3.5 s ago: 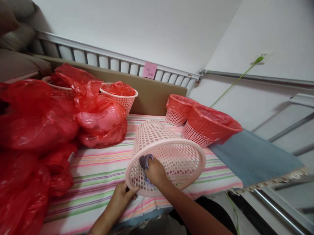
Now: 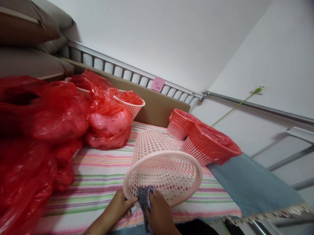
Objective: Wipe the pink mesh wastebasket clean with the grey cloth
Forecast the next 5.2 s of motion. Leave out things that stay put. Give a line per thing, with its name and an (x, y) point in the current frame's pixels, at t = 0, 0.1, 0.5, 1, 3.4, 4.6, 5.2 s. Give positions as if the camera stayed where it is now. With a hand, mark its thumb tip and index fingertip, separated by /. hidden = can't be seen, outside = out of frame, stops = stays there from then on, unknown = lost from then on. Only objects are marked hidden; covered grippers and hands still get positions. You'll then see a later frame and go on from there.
pink mesh wastebasket: (159, 166) (161, 167) (159, 165) (153, 166) (160, 180) stops
grey cloth: (145, 198) (144, 186) (143, 165) (139, 175) hidden (147, 217) (146, 206)
left hand: (140, 196)/(136, 200) (139, 195)/(136, 199) (130, 184)/(127, 193) (132, 190)/(130, 197) (139, 215)/(132, 210) (136, 219)/(134, 213) (136, 215)/(132, 210)
right hand: (149, 208)/(146, 193) (148, 192)/(146, 183) (141, 153)/(140, 153) (143, 180)/(141, 173) unknown

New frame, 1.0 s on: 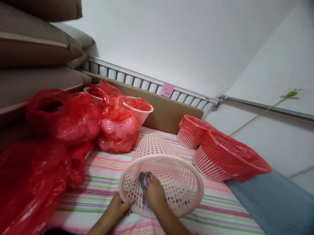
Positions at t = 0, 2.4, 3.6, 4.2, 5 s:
pink mesh wastebasket: (159, 174) (166, 190) stops
grey cloth: (145, 181) hidden (151, 229) (151, 216) (148, 194)
left hand: (137, 196)/(134, 203) (142, 225)/(136, 218) (139, 229)/(137, 222) (139, 224)/(136, 218) (141, 229)/(137, 222)

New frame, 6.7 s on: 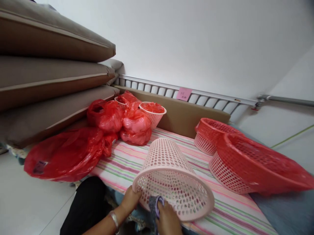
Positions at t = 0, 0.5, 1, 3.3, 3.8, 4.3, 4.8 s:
pink mesh wastebasket: (170, 179) (171, 177) (170, 177) (159, 172) (149, 163) (149, 160) (148, 160)
grey cloth: (155, 206) (157, 176) hidden (165, 159) (165, 159) hidden hidden
left hand: (142, 190)/(143, 188) (143, 190)/(144, 187) (142, 189)/(143, 188) (146, 189)/(144, 195) (153, 174)/(148, 167) unknown
right hand: (161, 215)/(157, 200) (160, 177)/(159, 172) unknown

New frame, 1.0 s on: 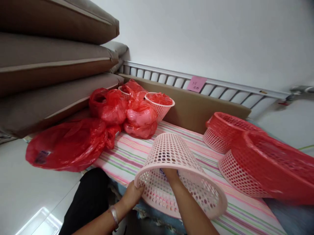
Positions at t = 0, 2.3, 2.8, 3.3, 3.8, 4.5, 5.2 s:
pink mesh wastebasket: (176, 175) (163, 169) (154, 159) (153, 156) stops
grey cloth: hidden (171, 157) (171, 157) hidden hidden (166, 182) (157, 151)
left hand: (145, 185)/(146, 183) (149, 185)/(147, 191) (157, 171)/(152, 163) unknown

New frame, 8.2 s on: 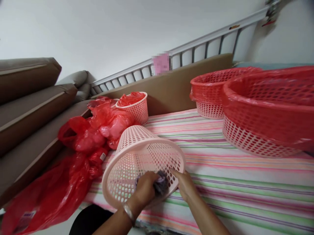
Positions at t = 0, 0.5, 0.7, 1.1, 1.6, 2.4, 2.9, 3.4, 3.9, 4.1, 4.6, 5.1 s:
pink mesh wastebasket: (142, 166) (138, 168) (135, 169) (136, 167) (135, 168) (136, 166) (140, 164) (138, 164) (141, 164) (142, 164) stops
grey cloth: (160, 182) (141, 153) (142, 155) (149, 174) (143, 151) (154, 187) (142, 149) (146, 158) (157, 198) (146, 150) (148, 153) (159, 196)
left hand: (154, 178)/(158, 179) (138, 155)/(140, 149) (138, 154)/(139, 149) (142, 178)/(147, 172) (140, 151)/(142, 147) (153, 185)/(156, 186) (138, 152)/(141, 146) (144, 157)/(145, 155) (151, 193)/(157, 193) (142, 154)/(146, 148) (147, 151)/(147, 150) (158, 200)/(161, 198)
right hand: (169, 167)/(170, 163) (167, 171)/(166, 167) (163, 172)/(162, 169) (164, 172)/(163, 170) (162, 173)/(162, 170) (162, 173)/(162, 169) (166, 166)/(166, 164) (166, 168)/(166, 165) unknown

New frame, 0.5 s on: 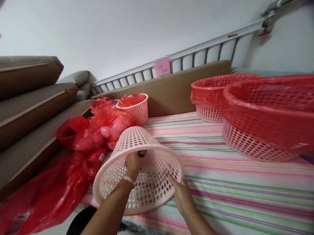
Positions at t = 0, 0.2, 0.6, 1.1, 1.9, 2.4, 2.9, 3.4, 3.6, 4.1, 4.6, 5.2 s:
pink mesh wastebasket: (138, 170) (135, 171) (136, 169) (135, 170) (137, 167) (140, 166) (139, 166) (141, 166) (142, 166) (143, 166) (144, 165) (137, 166)
grey cloth: (142, 154) (142, 157) (149, 176) (144, 153) (155, 189) (142, 151) (146, 159) (158, 201) (147, 151) (148, 154) (160, 199) (144, 151)
left hand: (138, 156)/(141, 150) (139, 155)/(140, 151) (142, 180)/(147, 174) (140, 152)/(142, 149) (154, 188)/(156, 189) (139, 154)/(142, 148) (144, 159)/(145, 157) (152, 195)/(158, 196) (143, 155)/(147, 149) (148, 153)/(148, 151) (159, 203)/(162, 200) (143, 149)/(143, 146)

